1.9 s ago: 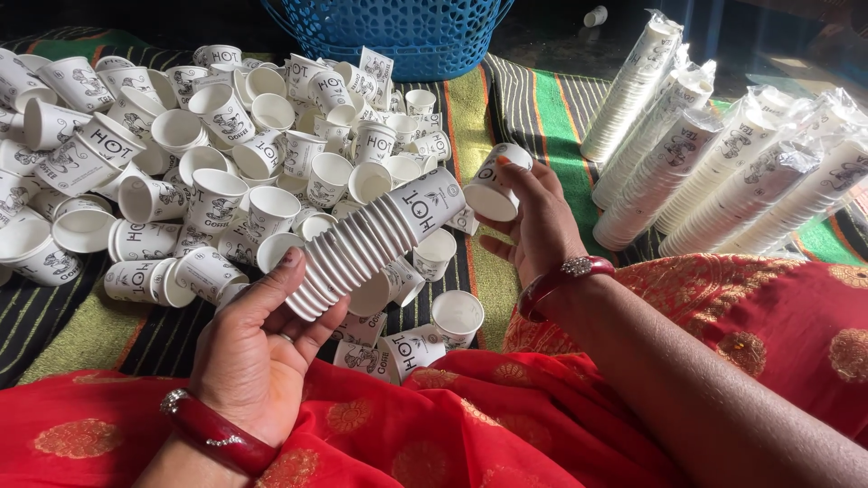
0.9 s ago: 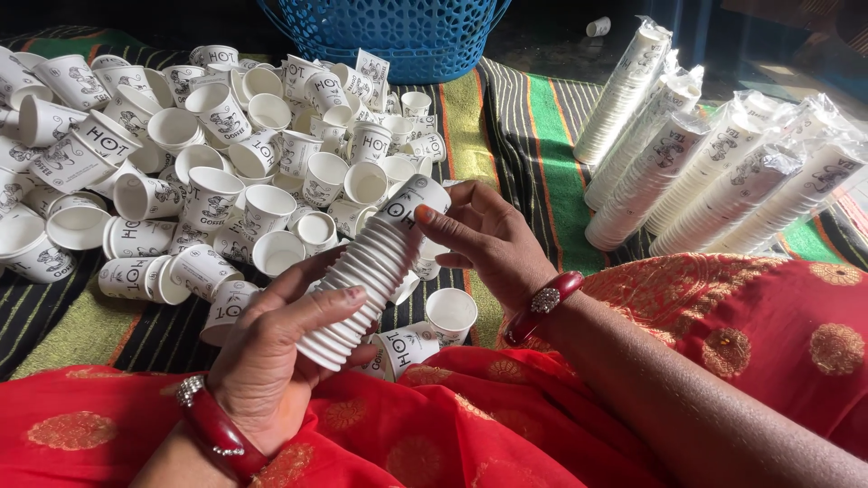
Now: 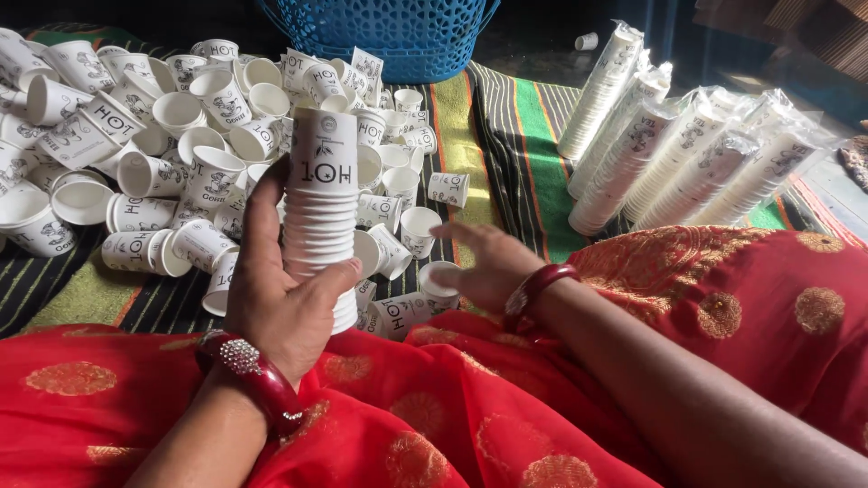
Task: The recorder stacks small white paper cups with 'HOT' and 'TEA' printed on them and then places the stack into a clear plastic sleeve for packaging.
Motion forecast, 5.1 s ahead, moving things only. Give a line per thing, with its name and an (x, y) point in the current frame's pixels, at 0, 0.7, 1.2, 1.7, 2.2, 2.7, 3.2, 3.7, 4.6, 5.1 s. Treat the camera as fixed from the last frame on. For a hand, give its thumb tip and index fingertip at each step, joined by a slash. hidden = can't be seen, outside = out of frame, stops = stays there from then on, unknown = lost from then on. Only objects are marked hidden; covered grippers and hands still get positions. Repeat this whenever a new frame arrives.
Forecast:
stack of white paper cups: (321, 221) (360, 214) (381, 222) (380, 223) (373, 217) (331, 208) (326, 214) (328, 225) (373, 245) (375, 240)
white printed paper cup: (324, 149) (375, 165) (406, 179) (408, 184) hidden hidden hidden hidden hidden hidden
white printed paper cup: (439, 285) (406, 214) (422, 161) (393, 163) (369, 187) (331, 185) (330, 184) (332, 194) (365, 223) hidden
white printed paper cup: (403, 314) (403, 314) (403, 314) (403, 314) (403, 314) (403, 314) (385, 313) (405, 202) (417, 178) (403, 187)
left hand: (353, 267)/(285, 162) (374, 274)/(325, 181) (370, 275)/(355, 177) (372, 274)/(362, 178) (389, 261)/(359, 160) (354, 245)/(309, 152) (342, 248)/(303, 163) (347, 255)/(319, 172) (384, 277)/(381, 195) (383, 275)/(377, 192)
right hand: (432, 271)/(439, 228) (442, 220)/(418, 200) (466, 138)/(451, 144) (448, 135)/(441, 101) (422, 160)/(410, 140) (405, 217)/(402, 214) (397, 347)/(379, 303) (411, 181)/(435, 181) (450, 138)/(432, 154) (431, 154)/(417, 168)

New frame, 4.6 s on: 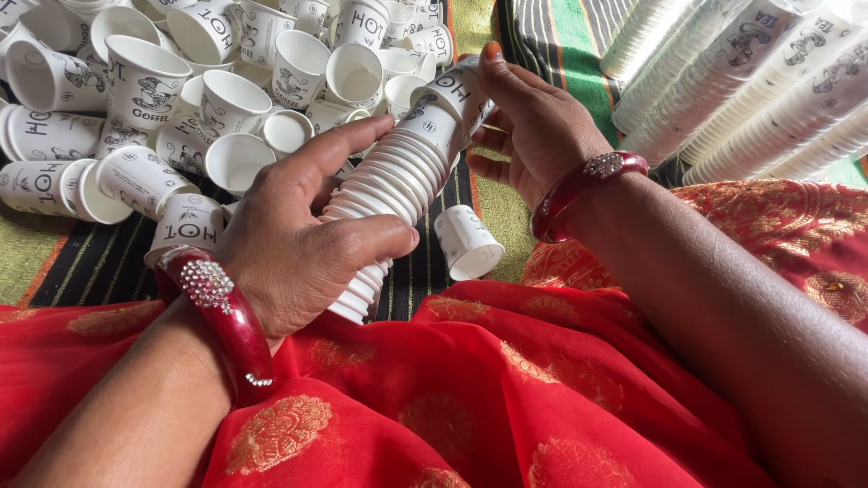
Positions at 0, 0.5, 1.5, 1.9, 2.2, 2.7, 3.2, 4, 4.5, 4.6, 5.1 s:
stack of white paper cups: (389, 190) (389, 185) (372, 170) (372, 170) (372, 170) (371, 173) (373, 177) (400, 204) (394, 199) (391, 197) (377, 177)
white printed paper cup: (457, 95) (439, 106) (414, 91) (413, 92) (413, 94) (412, 96) (418, 99) (454, 137) (445, 129) hidden hidden
white printed paper cup: (468, 243) (468, 243) (468, 243) (468, 243) (465, 243) (475, 190) (496, 134) (490, 113) (464, 99) (457, 99) (417, 102)
left hand: (405, 233)/(399, 123) (403, 230)/(393, 121) (386, 213)/(367, 108) (384, 215)/(368, 107) (385, 214)/(367, 108) (386, 218)/(370, 112) (387, 221)/(375, 121) (407, 247)/(413, 151) (412, 238)/(410, 138) (406, 235)/(396, 131) (392, 229)/(367, 121)
right hand: (491, 50)/(461, 75) (465, 71)/(443, 94) (439, 157)/(452, 153) (430, 239)/(465, 179) (435, 236)/(463, 154) (453, 157)/(455, 170) (505, 92)/(496, 110) (510, 75)/(503, 77) (487, 75)/(474, 85) (480, 77)/(464, 84) (483, 70)/(474, 77)

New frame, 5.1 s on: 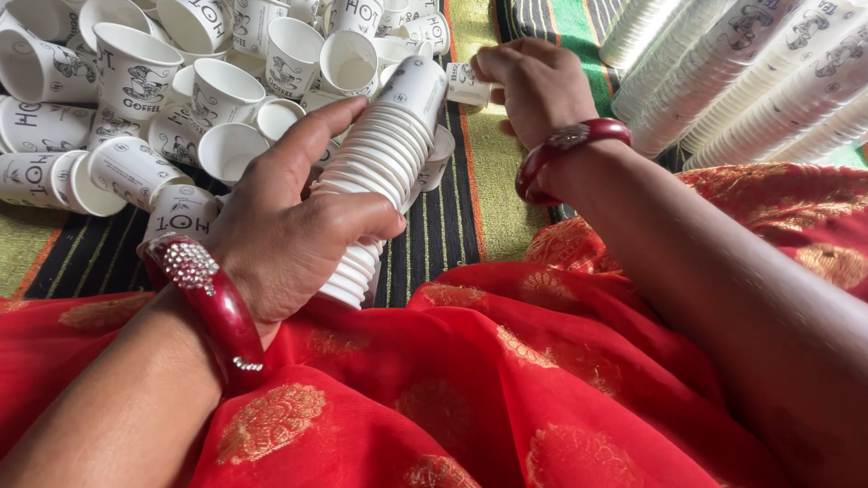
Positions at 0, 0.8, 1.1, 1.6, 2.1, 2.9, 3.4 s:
stack of white paper cups: (377, 169) (384, 160) (386, 163) (388, 162) (391, 161) (410, 161) (436, 146)
white printed paper cup: (467, 85) (467, 85) (464, 107) (478, 78) (464, 54) (450, 45) (472, 89)
left hand: (392, 222)/(367, 113) (393, 210)/(367, 99) (395, 212)/(369, 100) (394, 215)/(368, 100) (401, 211)/(379, 101) (445, 246)/(425, 187) (474, 233)/(433, 158)
right hand: (485, 59)/(476, 67) (474, 125)/(501, 80) (465, 125)/(496, 99) (467, 92)/(495, 77) (472, 29)/(453, 29) (451, 96)/(419, 58) (457, 173)/(454, 59)

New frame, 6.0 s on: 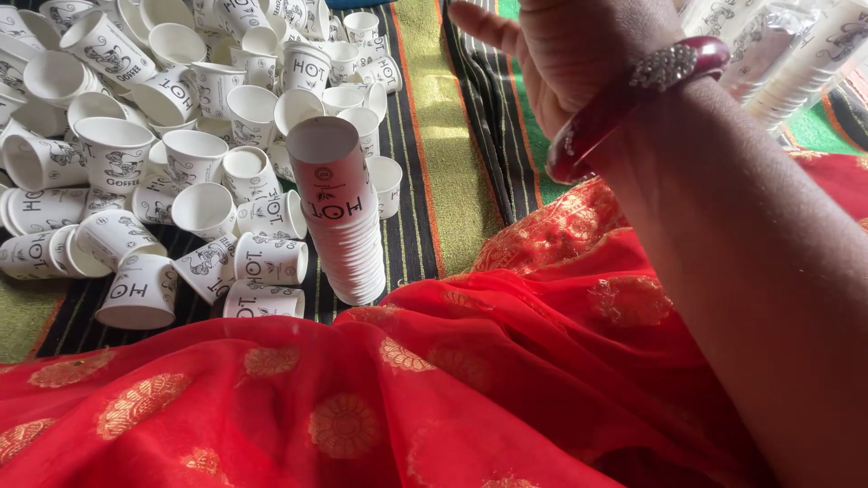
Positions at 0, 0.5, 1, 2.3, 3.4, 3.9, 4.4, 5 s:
clear plastic sleeve: hidden hidden (279, 15) (366, 106) (315, 122) (291, 139) (295, 135) (305, 141)

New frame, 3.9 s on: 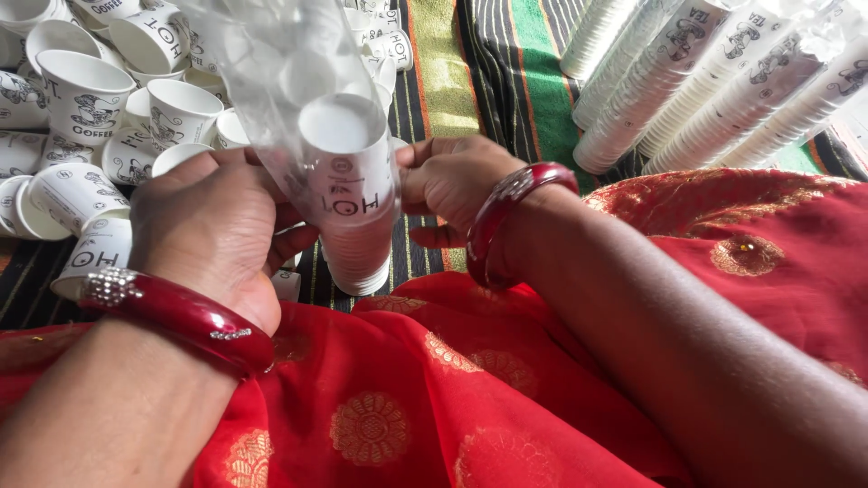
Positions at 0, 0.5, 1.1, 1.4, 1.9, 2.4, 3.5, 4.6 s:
stack of white paper cups: (353, 203) (353, 203) (353, 203) (353, 203) (353, 203) (349, 184) (335, 176) (240, 78)
white printed paper cup: (346, 156) (346, 156) (346, 156) (346, 156) (346, 156) (347, 147) (329, 134) outside
clear plastic sleeve: (312, 108) (312, 105) (318, 113) (321, 114) (345, 115) (344, 91) (337, 98) (231, 67)
left hand: (302, 167)/(287, 152) (313, 200)/(299, 190) (313, 224)/(308, 210) (326, 234)/(311, 228) (315, 249)/(314, 232) (369, 225)/(322, 173) (384, 175)/(286, 117) (358, 163)/(290, 141)
right hand: (383, 178)/(385, 171) (382, 204)/(382, 186) (389, 217)/(387, 199) (379, 222)/(387, 204) (367, 221)/(376, 200) (384, 215)/(391, 134) (327, 216)/(365, 152) (405, 124)/(306, 177)

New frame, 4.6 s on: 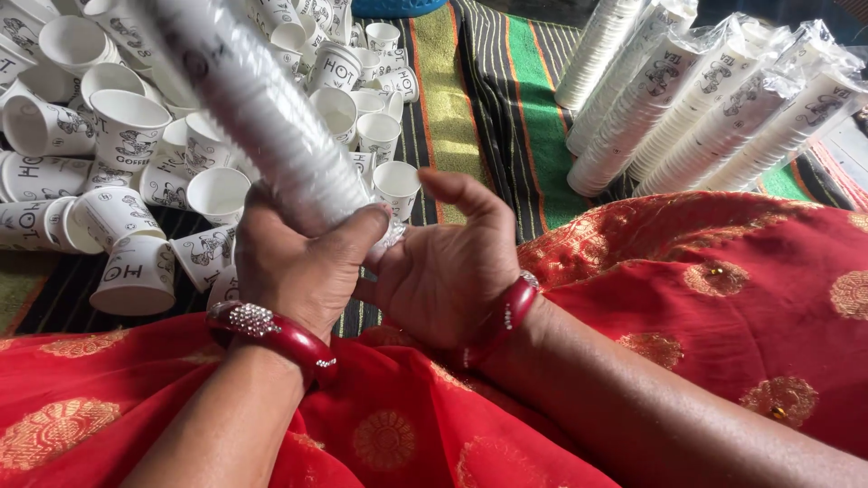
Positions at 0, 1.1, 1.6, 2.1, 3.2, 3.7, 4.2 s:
stack of white paper cups: (271, 133) (386, 198) (388, 177) (365, 149) (371, 163) (408, 175) (414, 154)
white printed paper cup: (206, 52) (399, 116) (390, 113) (381, 110) (386, 108) (443, 107) (440, 97)
clear plastic sleeve: (264, 125) (383, 202) (387, 191) (365, 149) (372, 153) (413, 162) (417, 139)
left hand: (377, 208)/(313, 186) (349, 222)/(324, 218) (361, 219)/(343, 205) (381, 288)/(366, 204) (382, 251)/(333, 192) (414, 263)/(358, 216) (414, 249)/(358, 199)
right hand: (420, 175)/(328, 220) (374, 149)/(333, 173) (385, 123)/(336, 165) (348, 143)/(300, 189) (369, 205)/(421, 41) (419, 169)/(438, 95) (393, 225)/(403, 138)

